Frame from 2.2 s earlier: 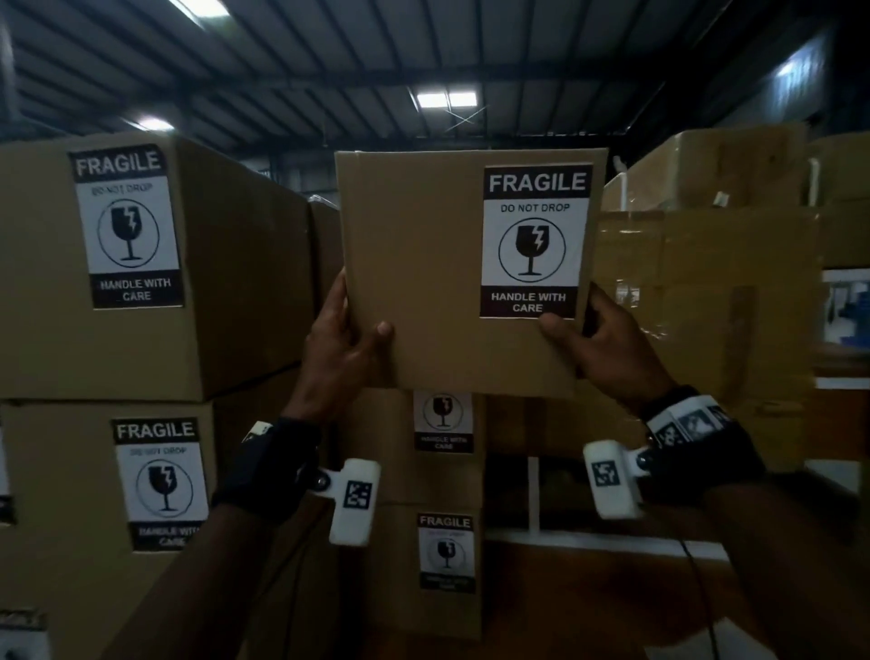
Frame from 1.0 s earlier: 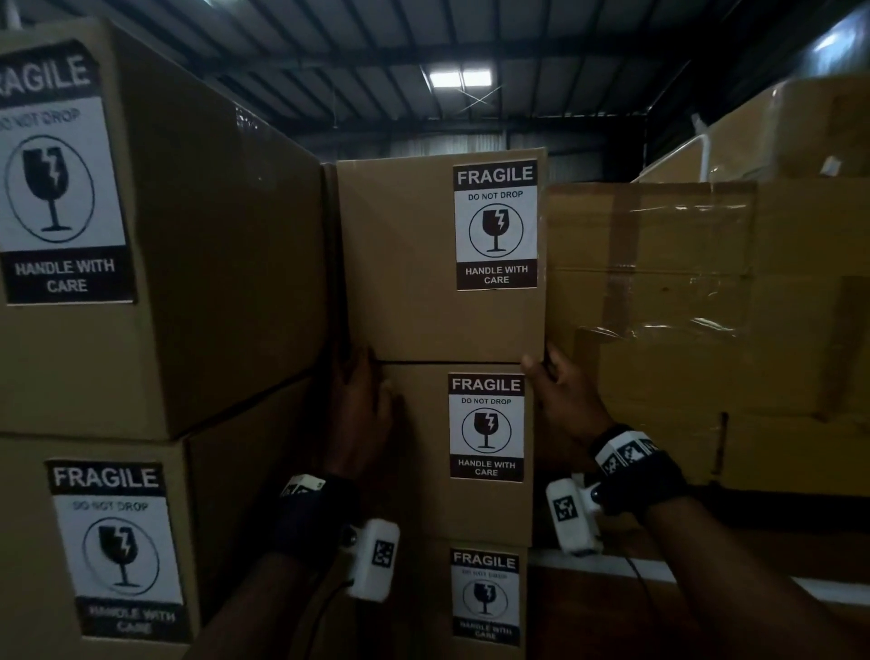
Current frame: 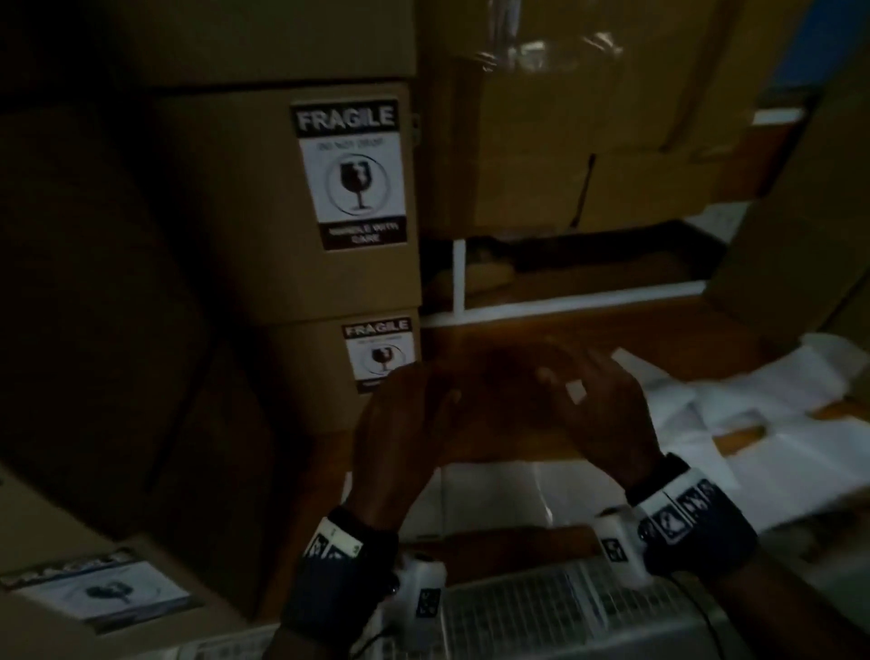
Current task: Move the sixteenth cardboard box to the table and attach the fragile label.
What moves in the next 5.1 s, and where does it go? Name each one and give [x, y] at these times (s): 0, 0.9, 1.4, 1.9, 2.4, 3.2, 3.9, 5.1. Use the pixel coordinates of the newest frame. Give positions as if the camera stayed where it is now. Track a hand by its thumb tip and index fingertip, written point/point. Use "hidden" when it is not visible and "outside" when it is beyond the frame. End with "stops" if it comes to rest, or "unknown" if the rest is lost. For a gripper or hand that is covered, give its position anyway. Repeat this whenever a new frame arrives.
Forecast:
small taped cardboard box: hidden outside outside outside outside outside [620, 352] [556, 334]
folded white strip of labels: [503, 495] [503, 495] [503, 495] [503, 495] [503, 495] [503, 495] [503, 495] [468, 500]
left hand: [452, 394]/[446, 370] outside outside outside outside outside [602, 399]/[546, 360] [470, 502]/[435, 473]
right hand: [545, 371]/[544, 347] outside outside outside outside outside [700, 387]/[680, 363] [575, 498]/[574, 475]

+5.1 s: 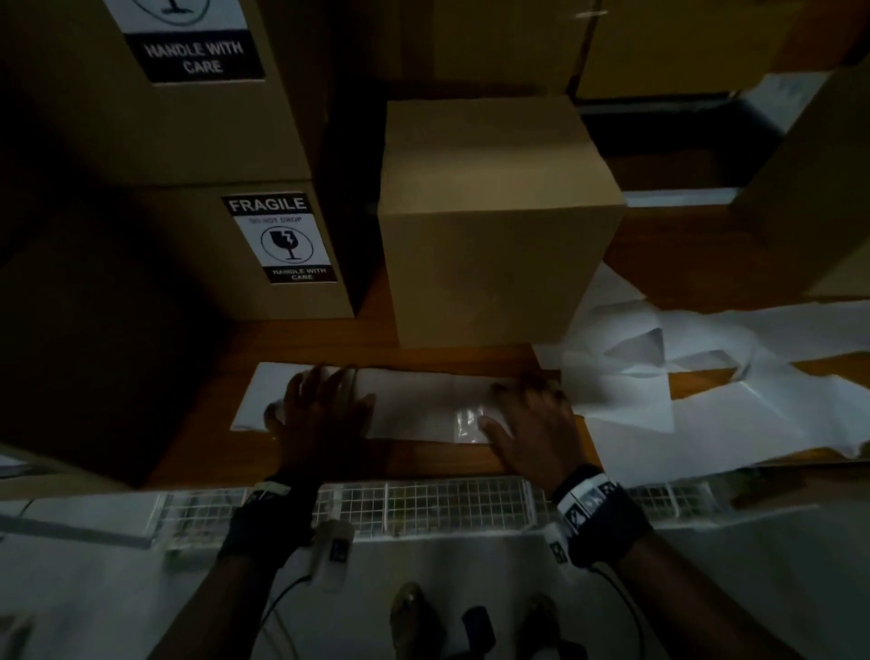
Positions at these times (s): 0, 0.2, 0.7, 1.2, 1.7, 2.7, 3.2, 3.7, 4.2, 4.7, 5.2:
folded white strip of labels: [387, 403] [404, 400] [488, 384] [527, 390] [526, 391] [498, 386] [475, 388] [429, 392] [412, 398] [403, 405] [404, 408]
black and white fragile label: hidden hidden hidden hidden hidden [524, 407] [524, 407] [524, 407] [524, 407] [524, 407] [501, 409]
left hand: [370, 408]/[348, 374] [401, 408]/[370, 384] [524, 417]/[485, 411] [585, 427]/[529, 404] [570, 420]/[514, 396] [548, 397]/[538, 412] [508, 388]/[508, 404] [388, 393]/[395, 409] [361, 418]/[358, 427] [456, 404]/[447, 384] [449, 398]/[445, 381]
right hand: [482, 418]/[496, 394] [519, 420]/[527, 393] [650, 401]/[644, 376] [663, 377]/[658, 362] [585, 384]/[569, 378] [573, 391]/[562, 379] [535, 373]/[519, 357] [480, 419]/[481, 371] [476, 424]/[477, 375] [493, 404]/[488, 382] [473, 395]/[454, 370]

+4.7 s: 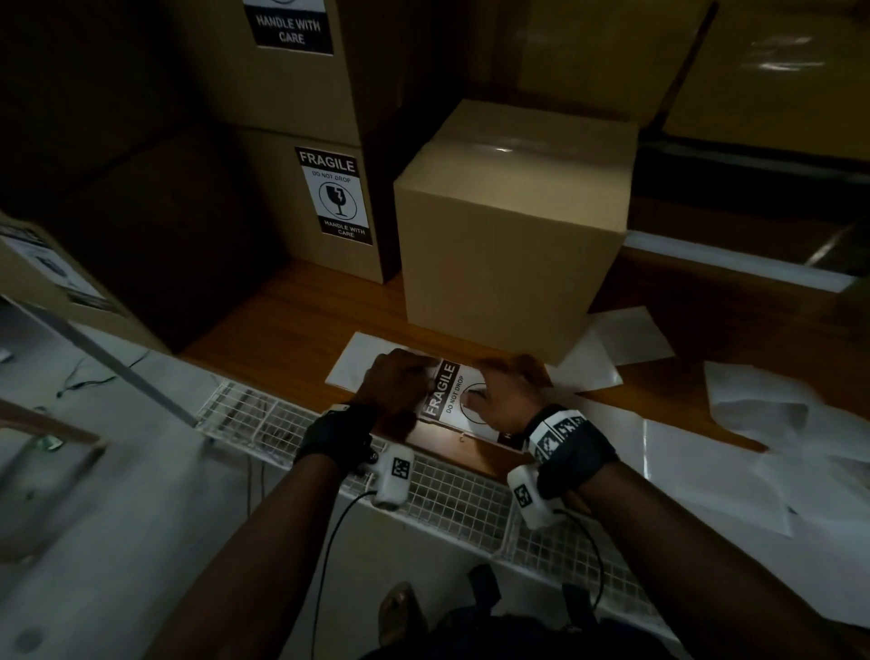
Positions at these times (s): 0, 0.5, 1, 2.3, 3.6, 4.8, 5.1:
left hand: [430, 382]/[432, 364] [428, 375]/[433, 361] [434, 369]/[434, 363] [421, 378]/[428, 361] [447, 371]/[446, 370] [444, 364]/[451, 365] [445, 367]/[451, 365]
right hand: [462, 394]/[471, 377] [446, 379]/[442, 353] [452, 377]/[442, 352] [453, 375]/[441, 345] [455, 371]/[447, 356] [455, 363]/[453, 359] [461, 363]/[460, 360]

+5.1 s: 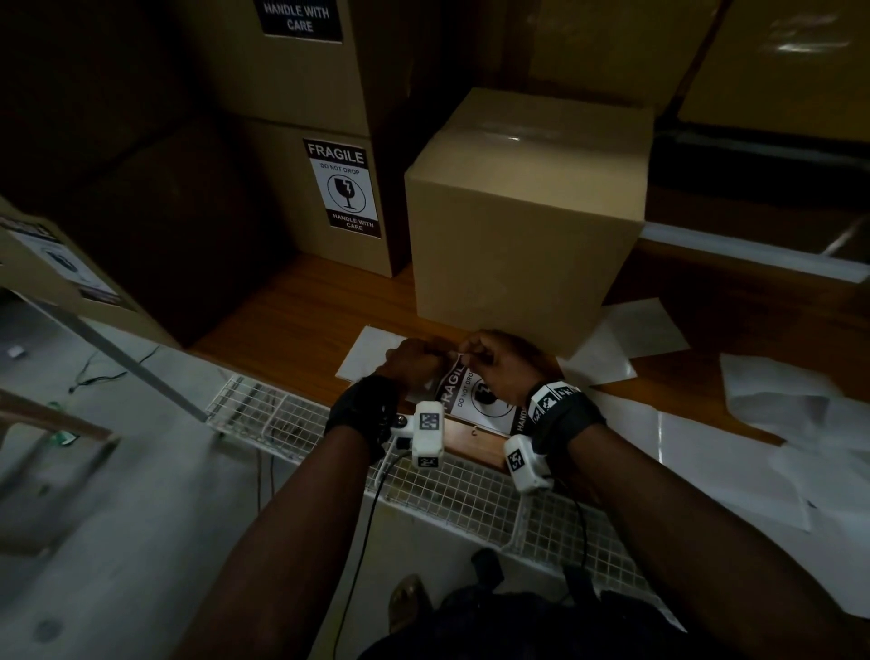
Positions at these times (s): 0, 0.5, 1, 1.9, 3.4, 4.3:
folded white strip of labels: [430, 384] [431, 385] [430, 385] [428, 384] [456, 387] [477, 394]
black and white fragile label: [484, 396] [484, 398] [484, 397] [482, 395] [517, 406] [672, 386]
right hand: [472, 357]/[471, 353] [468, 359]/[465, 357] [472, 360]/[467, 356] [466, 358]/[463, 353] [547, 351]/[542, 346] [736, 307]/[739, 290]

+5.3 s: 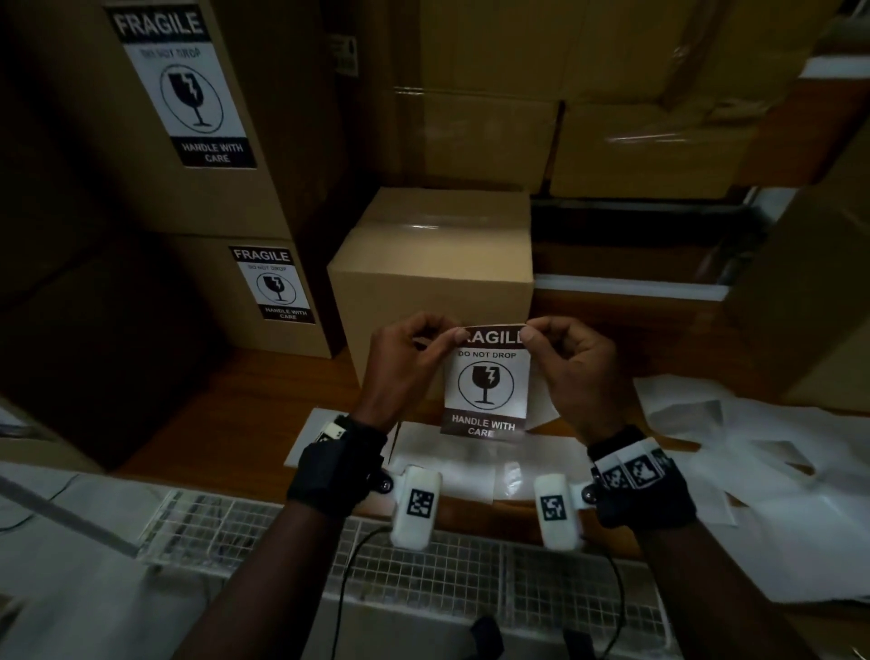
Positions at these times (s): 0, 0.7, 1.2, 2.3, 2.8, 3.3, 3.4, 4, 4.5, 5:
black and white fragile label: [487, 381] [478, 339] stops
left hand: [459, 333]/[459, 329] [455, 286]/[447, 288] [456, 286]/[448, 292] [453, 286]/[441, 293] [451, 287]/[440, 291] [451, 286]/[440, 294] [452, 286]/[439, 294] [452, 286]/[437, 294] [453, 285]/[439, 297] [450, 281]/[431, 265]
right hand: [531, 332]/[530, 327] [516, 296]/[522, 298] [512, 287]/[519, 291] [514, 290]/[520, 295] [513, 293]/[518, 299] [514, 292]/[520, 295] [515, 292]/[521, 294] [517, 290]/[522, 294] [517, 289]/[523, 292] [517, 290]/[541, 256]

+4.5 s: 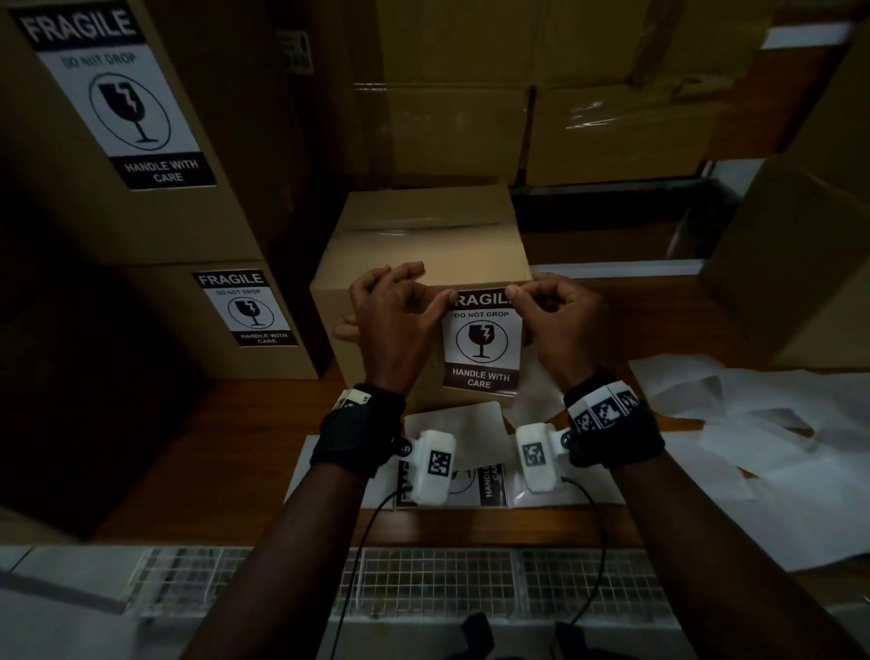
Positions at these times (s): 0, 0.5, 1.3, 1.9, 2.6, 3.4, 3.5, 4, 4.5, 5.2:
black and white fragile label: [483, 340] [481, 341] [481, 333] [482, 331] [481, 327] [477, 325] [478, 325] [484, 322] [476, 319] [478, 313]
left hand: [449, 292]/[434, 306] [446, 288]/[422, 273] [466, 356]/[426, 272] [483, 350]/[429, 273] [470, 348]/[350, 314] [463, 338]/[349, 311] [459, 322]/[353, 307] [448, 287]/[351, 313] [462, 285]/[406, 257] [415, 371]/[376, 322]
right hand: [515, 289]/[521, 291] [516, 290]/[537, 252] [497, 320]/[521, 264] [494, 341]/[532, 253] [493, 343]/[502, 321] [501, 344]/[502, 331] [503, 333]/[500, 339] [521, 279]/[504, 342] [494, 278]/[528, 247] [506, 357]/[516, 337]

